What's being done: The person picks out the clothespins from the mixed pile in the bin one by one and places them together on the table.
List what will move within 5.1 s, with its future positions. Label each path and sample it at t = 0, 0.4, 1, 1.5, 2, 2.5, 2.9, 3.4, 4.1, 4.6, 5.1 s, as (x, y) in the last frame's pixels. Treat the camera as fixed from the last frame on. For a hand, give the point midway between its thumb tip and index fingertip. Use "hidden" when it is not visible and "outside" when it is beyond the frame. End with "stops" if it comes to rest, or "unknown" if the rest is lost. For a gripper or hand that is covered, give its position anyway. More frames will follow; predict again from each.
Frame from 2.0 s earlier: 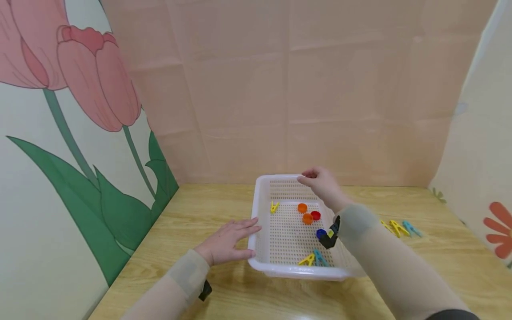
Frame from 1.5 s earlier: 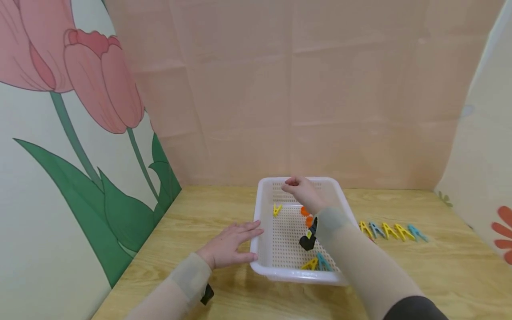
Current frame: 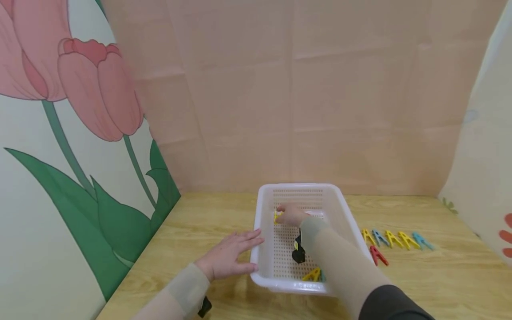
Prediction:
yellow clothespin: (276, 217) (276, 218) (277, 228) (275, 231) (277, 229) (275, 228) (275, 227) (276, 220) (276, 210) (278, 202) (284, 195)
right hand: (286, 216) (287, 221) (289, 228) (289, 232) (292, 232) (289, 229) (290, 229) (290, 222) (291, 213) (294, 205) (299, 199)

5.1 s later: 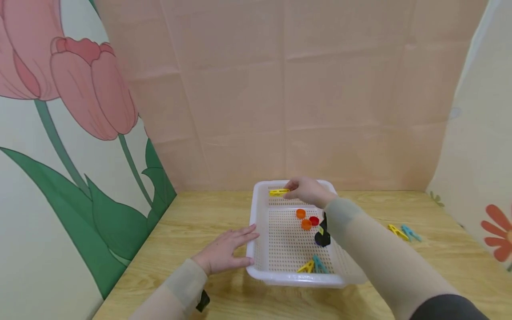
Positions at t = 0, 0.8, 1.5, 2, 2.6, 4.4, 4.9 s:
yellow clothespin: (279, 192) (296, 190) (324, 197) (346, 199) (363, 209) hidden (385, 257)
right hand: (294, 195) (312, 194) (341, 201) (362, 202) (378, 214) unknown

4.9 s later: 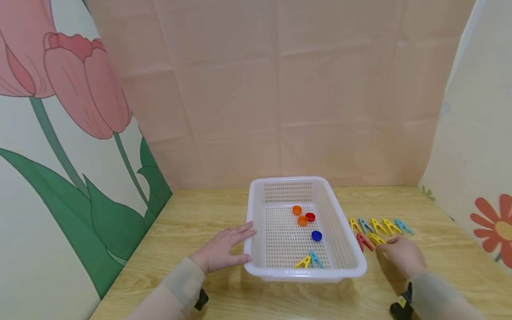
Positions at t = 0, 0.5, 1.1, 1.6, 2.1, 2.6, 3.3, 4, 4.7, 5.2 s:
right hand: outside (389, 250) (389, 252) (394, 241) (381, 213) (354, 197) (309, 186) (293, 209) (303, 253) (309, 260)

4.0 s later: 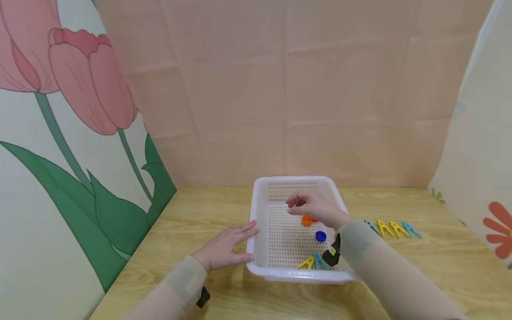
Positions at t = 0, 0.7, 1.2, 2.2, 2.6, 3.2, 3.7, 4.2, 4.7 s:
yellow clothespin: (308, 263) (308, 263) (302, 264) (295, 251) (297, 252) (291, 245) (292, 246) (285, 237) (280, 222)
right hand: (297, 210) (306, 254) (312, 262) (304, 253) (303, 245) (300, 251) (306, 249) (299, 239) (293, 225)

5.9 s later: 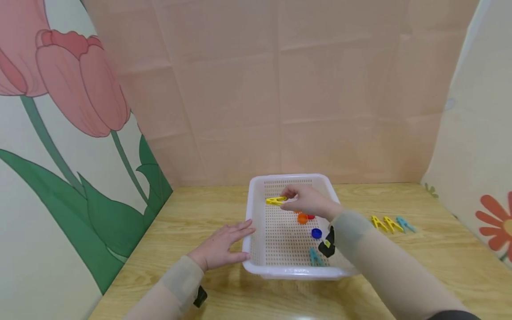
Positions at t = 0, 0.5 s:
yellow clothespin: (276, 201) (285, 194)
right hand: (290, 204) (299, 198)

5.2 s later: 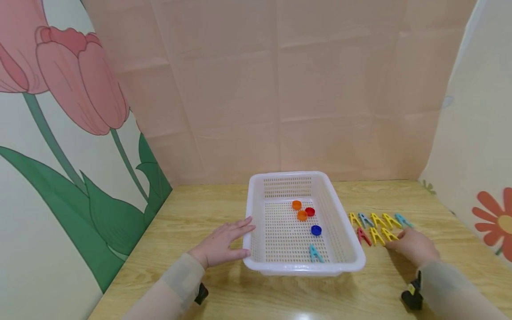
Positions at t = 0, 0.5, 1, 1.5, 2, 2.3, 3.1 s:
right hand: (402, 245) (405, 245) (408, 228) (397, 206) unknown

